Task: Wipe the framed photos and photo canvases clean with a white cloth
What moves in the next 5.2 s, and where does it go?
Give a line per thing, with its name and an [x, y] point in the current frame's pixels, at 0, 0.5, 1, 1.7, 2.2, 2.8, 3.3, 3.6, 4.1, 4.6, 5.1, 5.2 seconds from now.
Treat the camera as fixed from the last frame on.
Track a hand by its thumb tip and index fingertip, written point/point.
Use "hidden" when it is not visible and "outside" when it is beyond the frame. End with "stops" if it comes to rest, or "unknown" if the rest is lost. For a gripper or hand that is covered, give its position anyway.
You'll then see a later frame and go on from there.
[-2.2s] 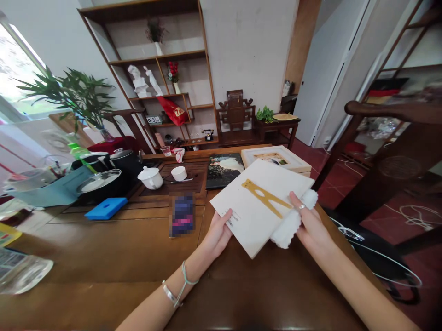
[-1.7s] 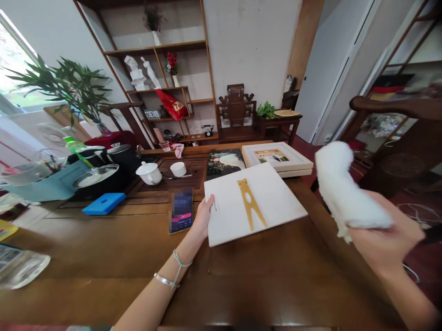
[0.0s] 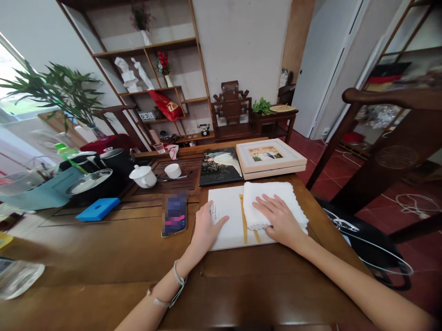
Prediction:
white cloth: [273, 206] [273, 200] [270, 197] [273, 201] [272, 192] [271, 193] [278, 235] [271, 199] [256, 209] [245, 241] [265, 225] [265, 235]
left hand: [226, 216]/[215, 202] [226, 213]/[227, 202] [226, 213]/[227, 201] [225, 213]/[227, 200] [224, 213]/[226, 200] [222, 212]/[227, 200] [222, 212]/[226, 200] [223, 212]/[226, 200] [220, 211]/[226, 200] stops
right hand: [272, 224]/[253, 204] [275, 213]/[256, 196] [273, 214]/[252, 204] [268, 218]/[253, 200] [267, 205]/[254, 188] [265, 209]/[249, 193] [261, 246]/[251, 225] [264, 215]/[251, 197] [260, 225]/[239, 212] [236, 263]/[221, 245] [254, 241]/[245, 226] [252, 253]/[244, 238]

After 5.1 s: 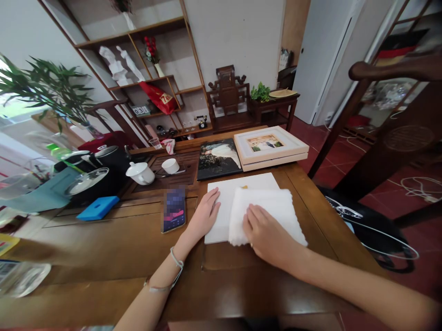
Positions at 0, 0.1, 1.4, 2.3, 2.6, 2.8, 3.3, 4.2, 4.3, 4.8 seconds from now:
white cloth: [264, 217] [265, 227] [276, 213] [250, 184] [253, 183] [243, 191] [242, 186] [261, 182] [273, 183] [277, 214]
left hand: [219, 202]/[223, 193] [220, 203]/[223, 193] [224, 207]/[224, 194] [225, 207]/[225, 194] [224, 206]/[225, 194] [220, 203]/[227, 194] [221, 204]/[226, 194] [226, 210]/[224, 195] stops
right hand: [254, 234]/[244, 219] [252, 246]/[244, 231] [270, 225]/[259, 210] [249, 195]/[240, 189] [245, 193]/[241, 189] [240, 204]/[235, 202] [240, 194]/[235, 193] [269, 191]/[256, 184] [275, 191]/[268, 186] [273, 222]/[256, 219]

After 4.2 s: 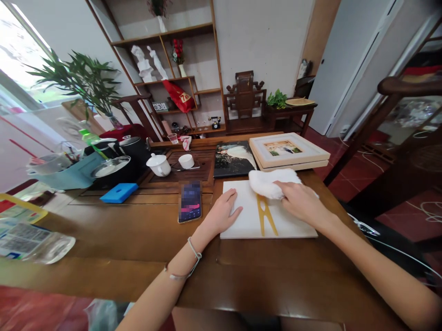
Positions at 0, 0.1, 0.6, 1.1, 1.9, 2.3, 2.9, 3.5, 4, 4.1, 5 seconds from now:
white cloth: [279, 185] [291, 187] [296, 218] [293, 198] [286, 207] [282, 193] [275, 206] [275, 232] [259, 231] [257, 238] [286, 205]
left hand: [241, 208]/[240, 194] [241, 208]/[240, 194] [241, 208]/[239, 194] [241, 208]/[239, 194] [241, 208]/[240, 193] [241, 208]/[239, 193] [241, 208]/[240, 193] [235, 203]/[241, 193] [231, 202]/[240, 195] [233, 201]/[239, 194] [236, 202]/[238, 194]
right hand: [287, 195]/[274, 187] [293, 195]/[285, 190] [291, 225]/[272, 220] [286, 212]/[271, 197] [281, 221]/[266, 203] [277, 209]/[262, 191] [272, 223]/[254, 204] [272, 254]/[251, 238] [249, 254]/[235, 230] [254, 263]/[236, 242] [290, 221]/[265, 205]

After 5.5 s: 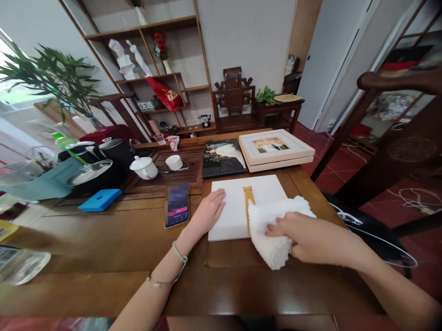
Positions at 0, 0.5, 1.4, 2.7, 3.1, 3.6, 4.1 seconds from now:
white cloth: [280, 228] [290, 208] [282, 200] [271, 190] [278, 216] [266, 192] [256, 199]
right hand: [297, 244]/[271, 245] [288, 225]/[268, 209] [279, 214]/[262, 208] [265, 202]/[251, 188] [281, 228]/[263, 230] [262, 206]/[244, 194] [261, 218]/[238, 209]

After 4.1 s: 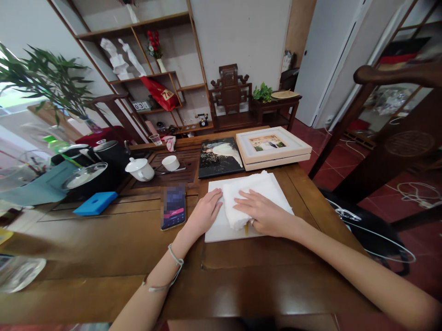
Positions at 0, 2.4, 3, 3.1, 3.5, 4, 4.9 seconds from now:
white cloth: [253, 199] [253, 229] [255, 219] [254, 225] [250, 198] [253, 229] [253, 214]
right hand: [258, 218]/[234, 209] [263, 236]/[242, 236] [262, 232]/[244, 230] [264, 235]/[244, 235] [258, 215]/[238, 204] [269, 239]/[245, 241] unknown

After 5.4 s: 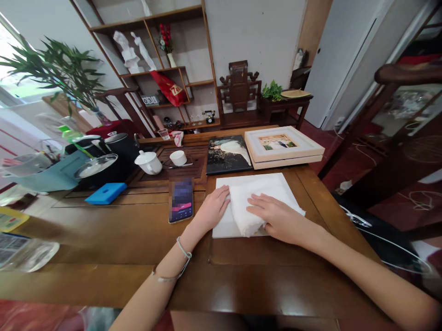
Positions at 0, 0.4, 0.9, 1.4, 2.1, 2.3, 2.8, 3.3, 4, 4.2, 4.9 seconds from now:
white cloth: [262, 205] [263, 211] [263, 219] [262, 219] [261, 219] [261, 219] [263, 207] [259, 224] [252, 253] [261, 218] [286, 206]

